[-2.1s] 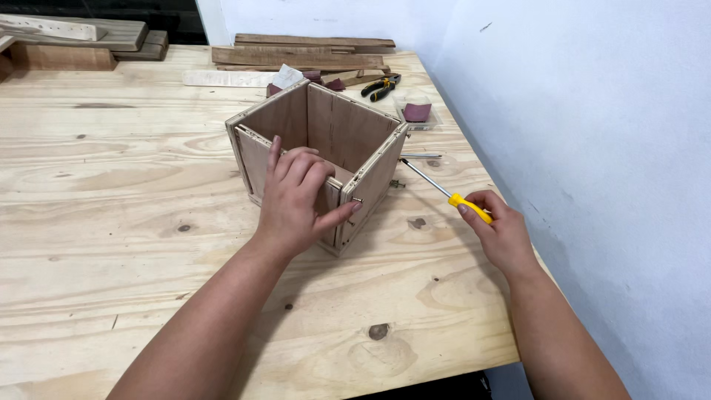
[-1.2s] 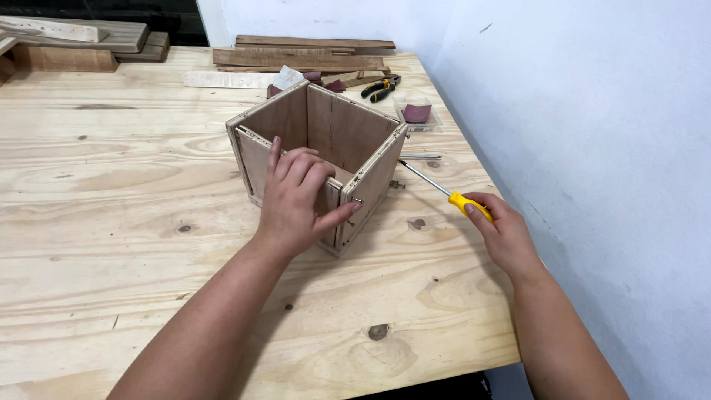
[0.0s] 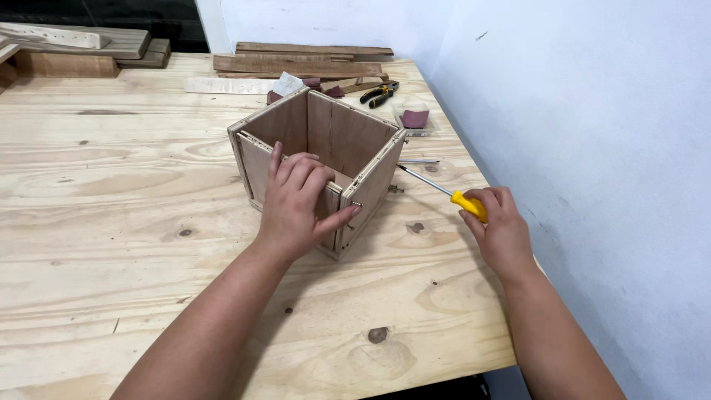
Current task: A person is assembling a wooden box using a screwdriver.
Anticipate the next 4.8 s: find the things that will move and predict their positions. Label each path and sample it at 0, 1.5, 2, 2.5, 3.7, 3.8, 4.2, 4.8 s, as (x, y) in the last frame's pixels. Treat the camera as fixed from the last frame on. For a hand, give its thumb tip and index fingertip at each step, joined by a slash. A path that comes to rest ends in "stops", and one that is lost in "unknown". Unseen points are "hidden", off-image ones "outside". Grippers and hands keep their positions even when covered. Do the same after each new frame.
right hand: (463, 212)/(468, 195) (460, 211)/(466, 194) (471, 205)/(475, 189) (462, 214)/(474, 199) (473, 202)/(478, 191) (473, 207)/(481, 189) (475, 200)/(475, 197) (475, 200)/(472, 201)

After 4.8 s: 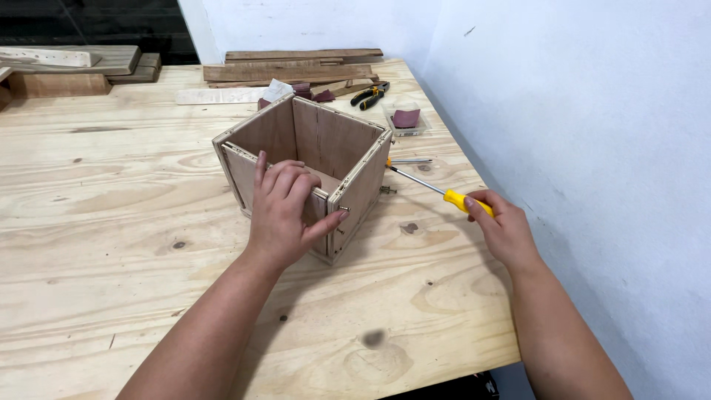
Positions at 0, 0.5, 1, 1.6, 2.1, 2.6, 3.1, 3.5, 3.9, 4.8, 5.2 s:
yellow-handled screwdriver: (447, 196) (449, 193) (452, 191) (452, 194) (448, 201) (455, 195) (452, 199) (451, 198) (454, 196) (454, 196) (439, 217)
brass wood screw: (390, 168) (391, 168) (394, 170) (395, 179) (393, 175) (401, 178) (398, 177) stops
left hand: (348, 214)/(318, 189) (350, 214)/(318, 189) (347, 214)/(317, 189) (334, 201)/(313, 192) (326, 192)/(317, 193) stops
right hand: (467, 199)/(465, 200) (461, 210)/(482, 189) (466, 204)/(475, 189) (466, 202)/(473, 191) (471, 200)/(461, 206) (466, 210)/(475, 192) (462, 209)/(468, 194) (460, 216)/(473, 201) (465, 209)/(472, 195) (463, 211)/(470, 194) (447, 221)/(447, 227)

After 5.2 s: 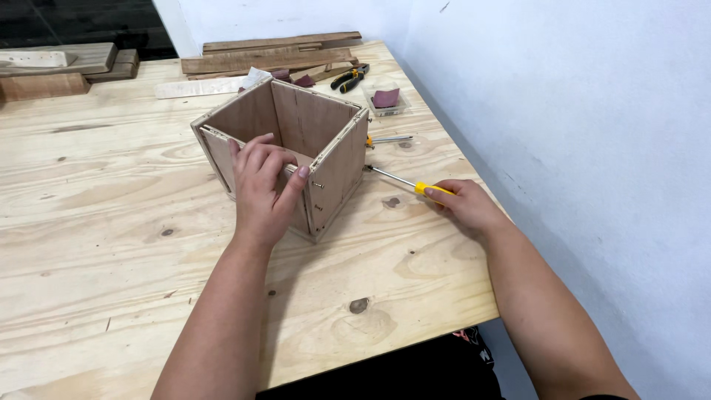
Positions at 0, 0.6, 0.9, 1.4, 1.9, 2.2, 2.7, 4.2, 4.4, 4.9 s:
open plywood box: (284, 158) (284, 157) (284, 157) (284, 156) (284, 156) (284, 155) (284, 156) (257, 170) (262, 175) (268, 194)
yellow-handled screwdriver: (419, 188) (416, 189) (415, 190) (416, 188) (415, 186) (416, 185) (416, 182) (411, 210) (414, 211) (418, 196)
left hand: (307, 165)/(294, 170) (307, 164)/(293, 169) (307, 164)/(294, 170) (307, 163)/(294, 169) (308, 163)/(294, 168) (307, 163)/(294, 169) (307, 163)/(294, 168) (263, 186)/(240, 167) (278, 193)/(252, 184) (296, 224)/(291, 191)
right hand: (426, 191)/(427, 198) (422, 190)/(428, 206) (422, 190)/(425, 204) (424, 189)/(424, 201) (420, 199)/(425, 188) (431, 184)/(430, 193) (429, 198)/(434, 179) (428, 209)/(422, 205) (430, 210)/(424, 207) (437, 199)/(430, 194)

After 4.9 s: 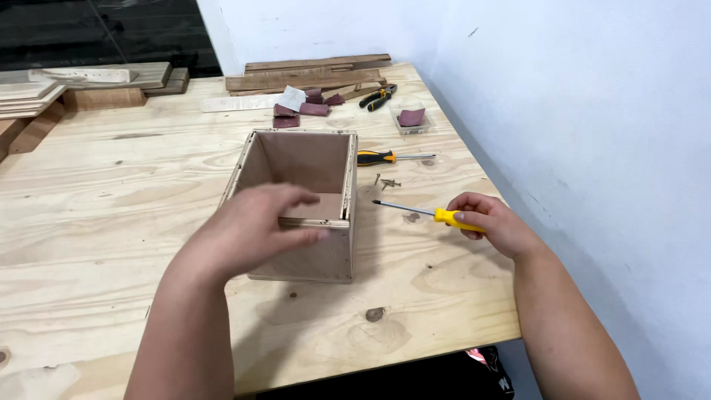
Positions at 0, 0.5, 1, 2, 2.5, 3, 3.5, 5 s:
open plywood box: (294, 204) (305, 198) (304, 209) (257, 239) (235, 217) (286, 209) stops
yellow-handled screwdriver: (437, 214) (439, 206) (437, 207) (436, 211) (400, 206) (416, 209) (434, 213) (434, 213)
brass wood screw: (392, 138) (392, 138) (392, 138) (392, 138) (392, 138) (369, 186) (373, 185) (385, 182)
left hand: (318, 233)/(315, 203) (350, 216)/(318, 219) (365, 246)/(325, 235) (242, 248)/(250, 263) (182, 175)/(176, 144) (226, 184)/(201, 167) (228, 196)/(234, 199) (238, 189)/(246, 220)
right hand: (456, 218)/(449, 213) (458, 215)/(452, 202) (456, 215)/(452, 203) (452, 203)/(451, 206) (414, 219)/(406, 207) (367, 177)/(367, 198) (371, 185)/(371, 181) (386, 184)/(391, 183)

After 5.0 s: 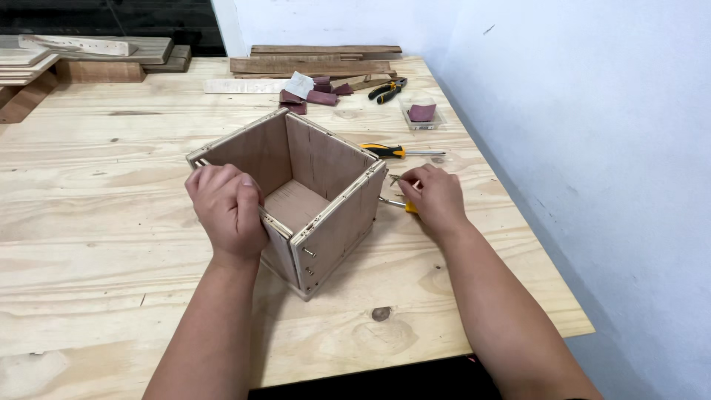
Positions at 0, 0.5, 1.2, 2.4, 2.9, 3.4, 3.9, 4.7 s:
brass wood screw: (383, 200) (380, 197) (381, 197) (380, 196) (379, 198) (380, 196) (381, 197) (403, 187)
right hand: (398, 181)/(402, 180) (383, 202)/(385, 196) (383, 193)/(378, 208) (379, 198)/(388, 201) (382, 194)/(377, 209) (379, 197)/(385, 200) (382, 201)/(391, 200) (404, 193)/(407, 188)

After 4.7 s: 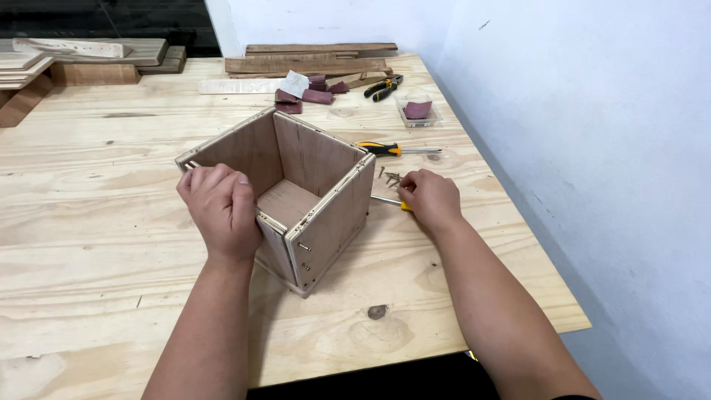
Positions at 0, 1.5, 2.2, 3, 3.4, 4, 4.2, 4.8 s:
brass wood screw: (368, 213) (369, 214) (370, 215) (370, 216) (370, 216) (370, 217) (376, 218) (396, 186)
left hand: (245, 176)/(247, 208) (245, 176)/(248, 207) (246, 176)/(248, 207) (246, 176)/(249, 207) (245, 177)/(248, 208) (245, 176)/(248, 207) (246, 176)/(248, 207) (280, 186)/(274, 216)
right hand: (400, 190)/(403, 185) (369, 217)/(373, 212) (367, 217)/(370, 212) (371, 223)/(372, 213) (369, 220)/(372, 214) (371, 222)/(373, 220) (377, 226)/(380, 219) (396, 185)/(401, 184)

